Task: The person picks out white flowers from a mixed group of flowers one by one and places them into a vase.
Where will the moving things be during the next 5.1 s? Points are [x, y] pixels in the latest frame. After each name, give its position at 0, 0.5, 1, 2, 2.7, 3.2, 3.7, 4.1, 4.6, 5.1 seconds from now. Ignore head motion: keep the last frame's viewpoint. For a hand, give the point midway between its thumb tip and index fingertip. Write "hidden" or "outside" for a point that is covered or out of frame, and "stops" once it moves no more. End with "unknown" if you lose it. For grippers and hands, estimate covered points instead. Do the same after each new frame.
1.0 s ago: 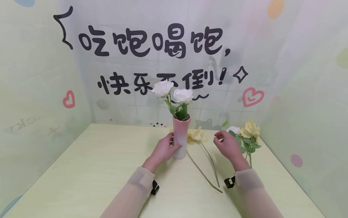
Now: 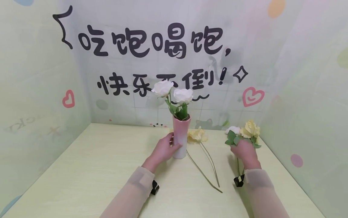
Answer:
white rose with leafy stem: [235, 143] [243, 142] [235, 145] [228, 141] [226, 128] [227, 121] [225, 117] [225, 112] [229, 94] [235, 71]
right hand: [230, 151] [232, 156] [228, 159] [223, 157] [219, 141] [219, 137] [218, 133] [218, 129] [215, 115] [212, 97]

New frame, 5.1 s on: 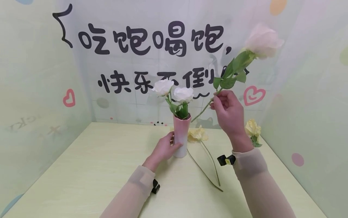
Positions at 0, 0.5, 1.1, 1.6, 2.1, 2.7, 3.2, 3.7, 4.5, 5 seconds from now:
white rose with leafy stem: [230, 75] [223, 70] [197, 87] [177, 103] [175, 102] [178, 104] [180, 106] stops
right hand: [209, 98] [204, 95] [187, 108] [183, 115] [175, 114] [177, 117] [178, 120] [191, 129] [225, 141] [241, 152]

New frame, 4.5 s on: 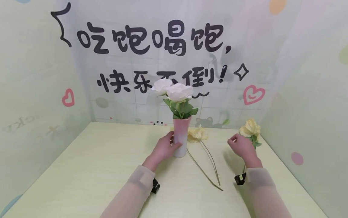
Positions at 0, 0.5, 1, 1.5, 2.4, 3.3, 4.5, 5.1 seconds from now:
yellow flower with bare stem: [250, 136] [250, 136] [249, 139] [234, 137] [216, 142] stops
white rose with leafy stem: [256, 144] [256, 144] [256, 144] [256, 144] [256, 144] [251, 148] [245, 141] [239, 126]
right hand: [225, 141] [241, 152] [242, 157] [228, 152] [214, 156] [245, 154] [241, 153] [235, 135]

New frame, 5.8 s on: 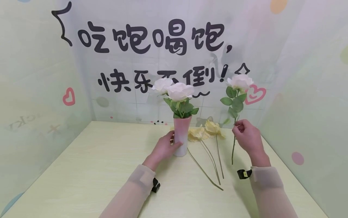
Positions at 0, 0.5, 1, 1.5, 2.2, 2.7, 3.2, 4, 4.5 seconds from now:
white rose with leafy stem: [236, 114] [231, 109] [232, 98] [254, 78] [243, 71] [204, 77] [208, 75] [198, 105] [197, 104]
right hand: [230, 127] [225, 124] [220, 119] [222, 99] [211, 94] [190, 101] [191, 100] [188, 107] [191, 107]

